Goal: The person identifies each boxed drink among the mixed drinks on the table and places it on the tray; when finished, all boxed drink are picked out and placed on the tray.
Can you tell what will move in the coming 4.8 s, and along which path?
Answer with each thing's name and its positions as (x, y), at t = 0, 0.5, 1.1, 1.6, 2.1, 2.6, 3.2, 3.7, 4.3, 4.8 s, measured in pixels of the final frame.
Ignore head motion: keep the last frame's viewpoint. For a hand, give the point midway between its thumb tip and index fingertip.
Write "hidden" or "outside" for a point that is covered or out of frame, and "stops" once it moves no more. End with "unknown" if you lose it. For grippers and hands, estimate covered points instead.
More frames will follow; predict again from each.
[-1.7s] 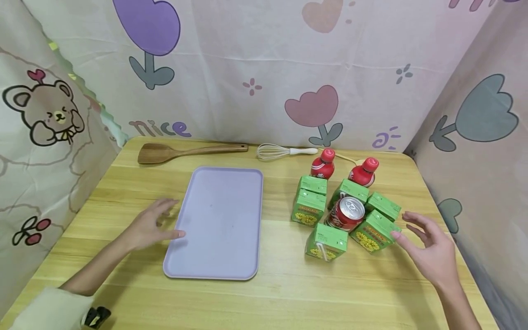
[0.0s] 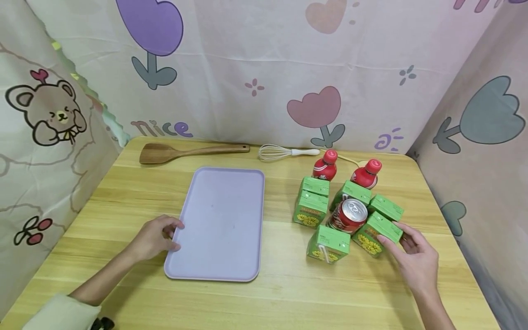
green drink carton: (378, 234) (383, 231) (394, 228) (385, 213) (340, 200) (281, 198) (240, 195) (224, 181) (207, 171) (203, 169)
right hand: (386, 233) (391, 231) (404, 225) (397, 208) (346, 193) (280, 190) (236, 184) (219, 171) (200, 164) (197, 161)

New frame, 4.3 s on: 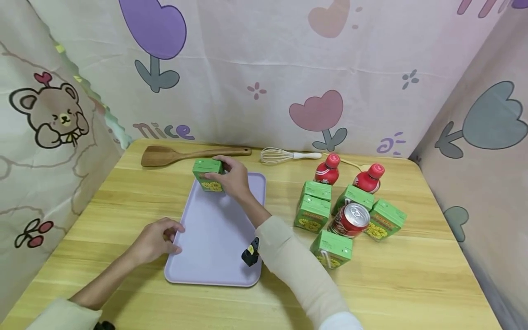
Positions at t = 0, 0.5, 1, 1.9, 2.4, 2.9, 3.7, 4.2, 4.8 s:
green drink carton with straw: (332, 249) (332, 249) (332, 249) (332, 249) (332, 249) (332, 249) (330, 249) (330, 249) (321, 248)
right hand: (202, 167) (198, 164) (197, 162) (208, 175) (244, 205) (303, 224) (326, 247) (330, 247) (320, 245)

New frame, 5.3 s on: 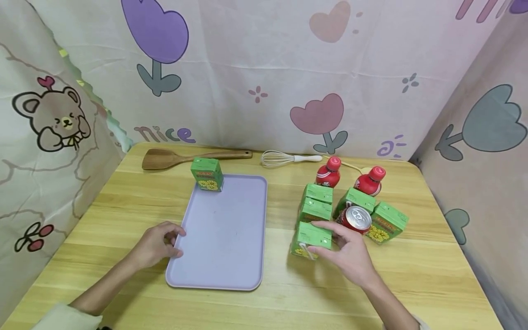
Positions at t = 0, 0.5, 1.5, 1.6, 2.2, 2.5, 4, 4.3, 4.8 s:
green drink carton with straw: (311, 241) (293, 226) (253, 197) (249, 194) (238, 182) (237, 179) stops
right hand: (307, 239) (286, 224) (244, 189) (240, 185) (229, 172) (228, 168) (234, 161) (246, 168) (303, 178)

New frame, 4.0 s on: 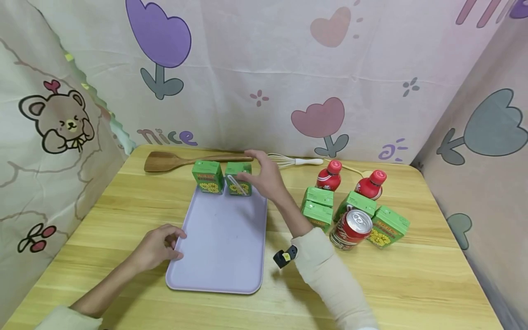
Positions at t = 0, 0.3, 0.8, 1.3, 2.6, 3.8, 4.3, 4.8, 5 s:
green drink carton: (388, 226) (388, 226) (388, 226) (388, 226) (388, 226) (412, 212) (409, 200) (387, 196) (373, 194)
right hand: (235, 164) (246, 170) (304, 181) (362, 197) (386, 221) (417, 204) (415, 192) (390, 187) (377, 186)

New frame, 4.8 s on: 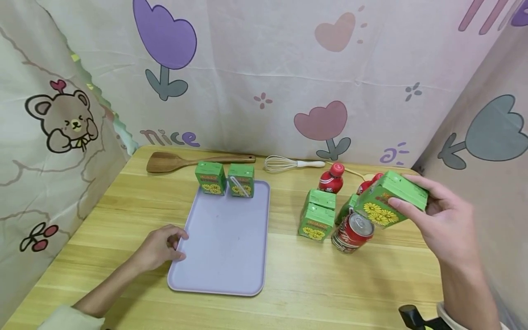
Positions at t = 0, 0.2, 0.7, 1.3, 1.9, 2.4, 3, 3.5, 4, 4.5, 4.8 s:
green drink carton: (391, 199) (378, 197) (331, 197) (286, 197) (249, 197) (220, 199) (208, 199) stops
right hand: (394, 190) (381, 189) (328, 188) (279, 187) (239, 187) (210, 191) (196, 192) (191, 191) (191, 189) (216, 190) (247, 191)

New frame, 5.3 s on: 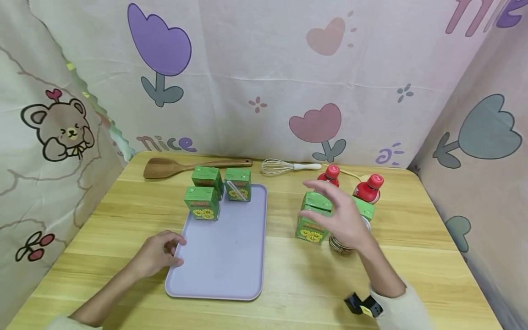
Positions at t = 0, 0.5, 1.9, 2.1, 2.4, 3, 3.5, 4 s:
green drink carton with straw: (363, 209) (363, 209) (359, 210) (368, 214) (368, 214) (369, 214) (375, 216) (380, 215)
right hand: (299, 198) (350, 199) (371, 217) (376, 219) (375, 218) (371, 217) (376, 217) (384, 215)

